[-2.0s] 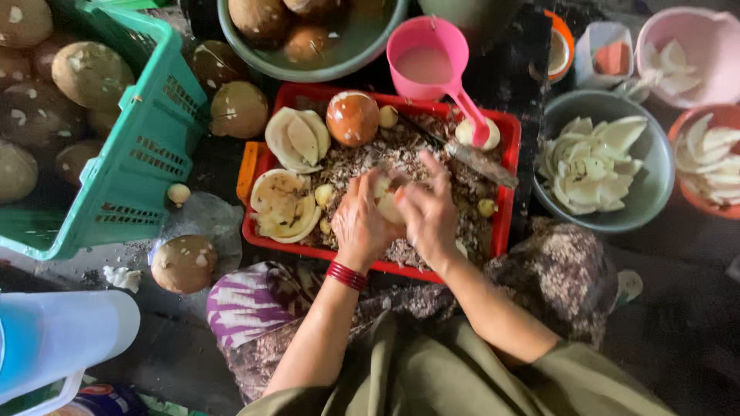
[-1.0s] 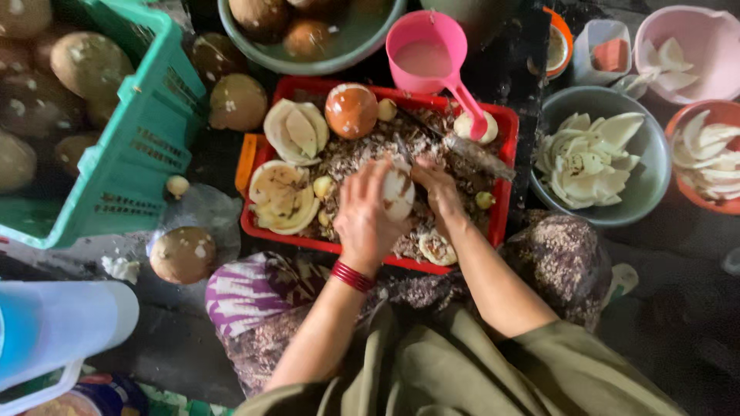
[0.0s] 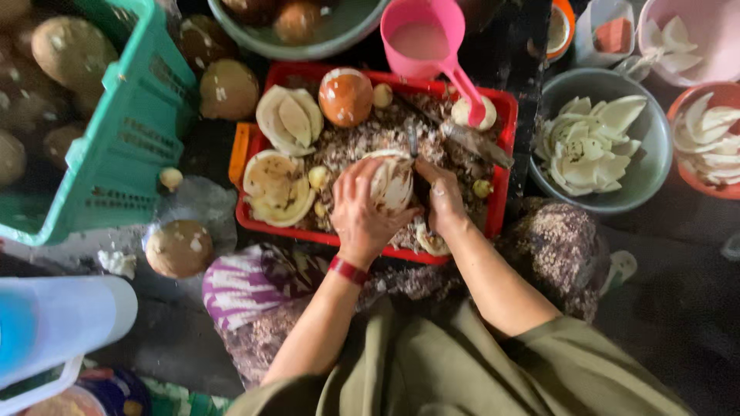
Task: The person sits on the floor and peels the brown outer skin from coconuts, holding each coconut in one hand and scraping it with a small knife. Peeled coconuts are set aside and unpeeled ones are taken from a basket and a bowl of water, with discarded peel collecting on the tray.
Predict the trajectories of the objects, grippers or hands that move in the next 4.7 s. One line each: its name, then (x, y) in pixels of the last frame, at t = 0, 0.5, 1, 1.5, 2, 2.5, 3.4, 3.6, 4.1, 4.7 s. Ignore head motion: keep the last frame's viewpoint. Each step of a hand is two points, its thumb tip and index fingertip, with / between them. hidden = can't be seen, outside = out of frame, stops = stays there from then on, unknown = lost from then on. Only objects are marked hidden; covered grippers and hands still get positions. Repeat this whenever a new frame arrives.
small peeling knife: (413, 144) (369, 162) (427, 137) (415, 126) (378, 149) (388, 146) (403, 141) (408, 139) (404, 146) (422, 128)
left hand: (416, 206)/(380, 156) (402, 192)/(385, 152) (413, 213)/(365, 151) (408, 211)/(375, 145) (403, 180)/(377, 145) (412, 191)/(382, 157) (411, 225)/(353, 165) (401, 224)/(350, 148) (402, 226)/(367, 146) (413, 201)/(379, 150)
right hand: (420, 156)/(405, 152) (389, 176)/(385, 161) (424, 154)/(412, 145) (424, 145)/(402, 140) (404, 153)/(403, 141) (416, 148)/(412, 151) (421, 156)/(407, 153) (423, 157)/(405, 151) (412, 160)/(401, 162) (424, 154)/(427, 143)

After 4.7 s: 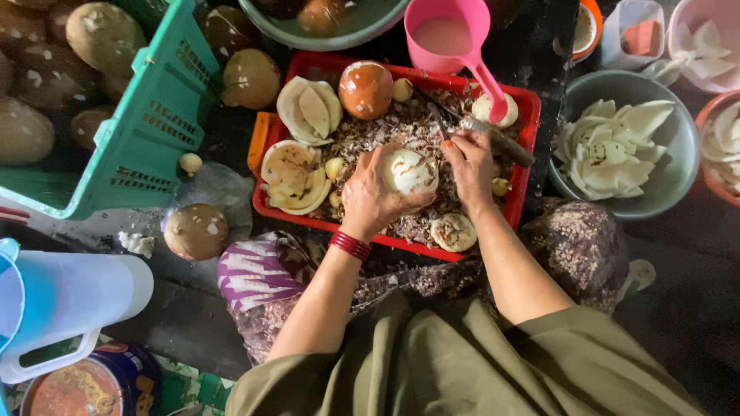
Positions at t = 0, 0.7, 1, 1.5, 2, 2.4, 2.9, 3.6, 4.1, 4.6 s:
peeled white coconut: (408, 176) (400, 166) (402, 163) (401, 184) (408, 203) (372, 2) (366, 42) (364, 42) (361, 48) (538, 127)
left hand: (428, 198)/(396, 146) (391, 185)/(358, 145) (355, 183)/(354, 154) (401, 194)/(386, 154) (350, 221)/(378, 193) (329, 22)/outside (344, 28)/(351, 6) (373, 50)/(351, 8) (354, 59)/(346, 20) (474, 103)/(462, 76)
right hand: (441, 152)/(444, 141) (404, 183)/(449, 128) (447, 180)/(464, 130) (437, 170)/(440, 135) (464, 165)/(449, 166) outside (372, 27)/(378, 18) (372, 22)/(379, 31) (360, 48)/outside (545, 129)/(541, 111)

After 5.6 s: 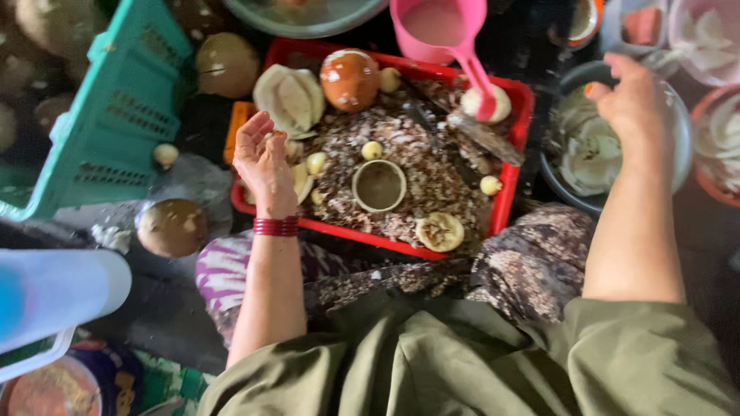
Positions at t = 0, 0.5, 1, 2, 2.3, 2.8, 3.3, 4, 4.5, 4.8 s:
small peeling knife: (421, 120) (421, 120) (421, 120) (437, 109) (459, 91) (426, 101) (402, 131) (375, 170) (401, 148) (396, 133)
brown unpeeled coconut: (208, 16) (208, 16) (208, 16) (208, 31) outside (382, 165) (380, 176) (376, 177) (386, 180) (390, 180)
left hand: (280, 129)/(264, 109) (248, 146)/(233, 134) (310, 96)/(303, 76) (219, 17)/outside outside (391, 191)/(390, 116) (396, 209)/(357, 151) (408, 208)/(374, 144) (403, 206)/(380, 150) (405, 214)/(383, 151)
right hand: (574, 90)/(593, 56) (479, 133)/(471, 131) (456, 172)/(464, 136) (457, 166)/(467, 136) (469, 150)/(464, 123) (443, 146)/(430, 134) (422, 159)/(410, 147) (400, 171)/(398, 163) (402, 157)/(400, 150) (404, 149)/(395, 146)

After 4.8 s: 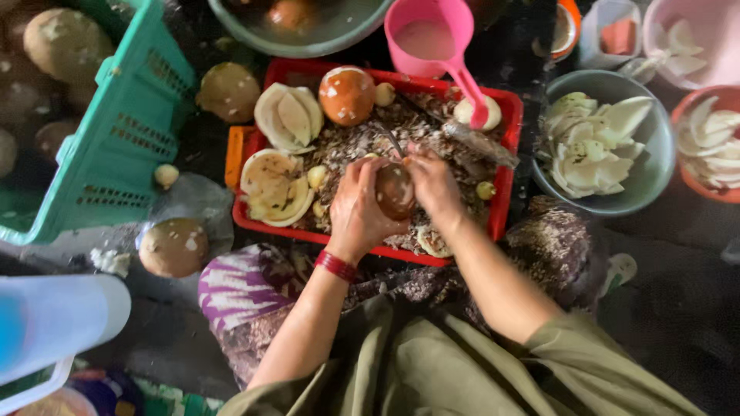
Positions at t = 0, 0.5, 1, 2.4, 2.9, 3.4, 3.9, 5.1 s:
small peeling knife: (394, 143) (391, 159) (390, 163) (387, 157) (394, 151) (387, 154) (389, 157) (392, 160)
left hand: (406, 223)/(381, 162) (407, 212)/(376, 149) (405, 204)/(380, 155) (407, 211)/(378, 153) (406, 209)/(383, 153) (406, 210)/(375, 148) (404, 201)/(381, 149) (407, 198)/(379, 144)
right hand: (401, 160)/(392, 157) (402, 177)/(398, 172) (393, 178)/(393, 175) (400, 169)/(392, 158) (395, 170)/(393, 167) (401, 168)/(396, 164) (394, 171)/(392, 160) (406, 172)/(422, 140)

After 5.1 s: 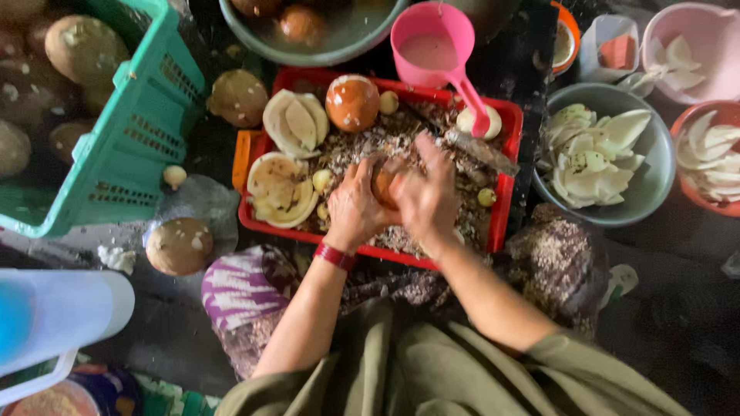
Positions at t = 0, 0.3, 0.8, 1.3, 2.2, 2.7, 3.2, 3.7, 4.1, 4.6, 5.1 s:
small peeling knife: (394, 166) (360, 184) (398, 142) (400, 143) (395, 163) (399, 146) (358, 180) (413, 136) (405, 154) (395, 162) (388, 174)
left hand: (408, 203)/(382, 150) (406, 205)/(384, 149) (407, 208)/(389, 156) (401, 216)/(383, 154) (410, 202)/(386, 157) (409, 217)/(386, 162) (410, 206)/(389, 160) (408, 222)/(381, 154) (404, 213)/(385, 158) (407, 212)/(378, 158) (405, 203)/(388, 161)
right hand: (407, 178)/(423, 147) (391, 192)/(382, 169) (401, 166)/(394, 163) (408, 165)/(398, 165) (407, 173)/(401, 166) (403, 166)/(398, 165) (394, 183)/(397, 166) (416, 157)/(407, 155) (408, 167)/(406, 169) (402, 175)/(400, 170) (396, 176)/(397, 170)

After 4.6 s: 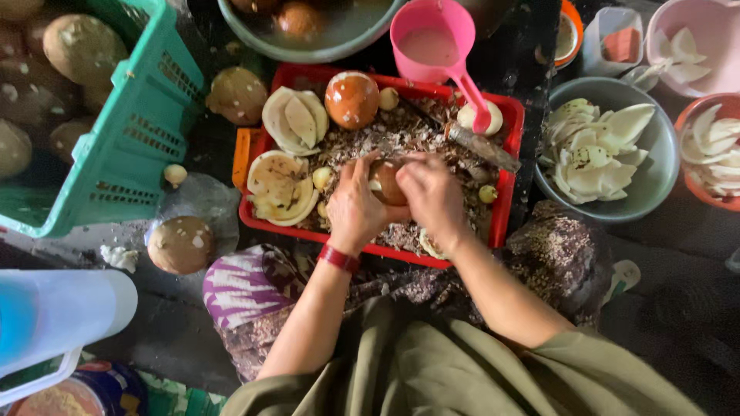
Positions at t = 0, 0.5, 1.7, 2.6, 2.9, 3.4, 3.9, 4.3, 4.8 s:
small peeling knife: (395, 159) (389, 171) (363, 183) (370, 177) (370, 181) (394, 166) (391, 162) stops
left hand: (408, 210)/(378, 155) (406, 200)/(389, 158) (407, 200)/(387, 151) (406, 204)/(393, 158) (409, 209)/(387, 153) (405, 205)/(380, 149) (406, 206)/(392, 156) (408, 209)/(379, 147) (402, 204)/(388, 156)
right hand: (403, 172)/(401, 166) (397, 173)/(398, 167) (399, 179)/(400, 172) (399, 174)/(403, 159) (402, 169)/(402, 159) (404, 166)/(402, 163) (401, 168)/(412, 147) (400, 175)/(400, 159) (395, 169)/(413, 139)

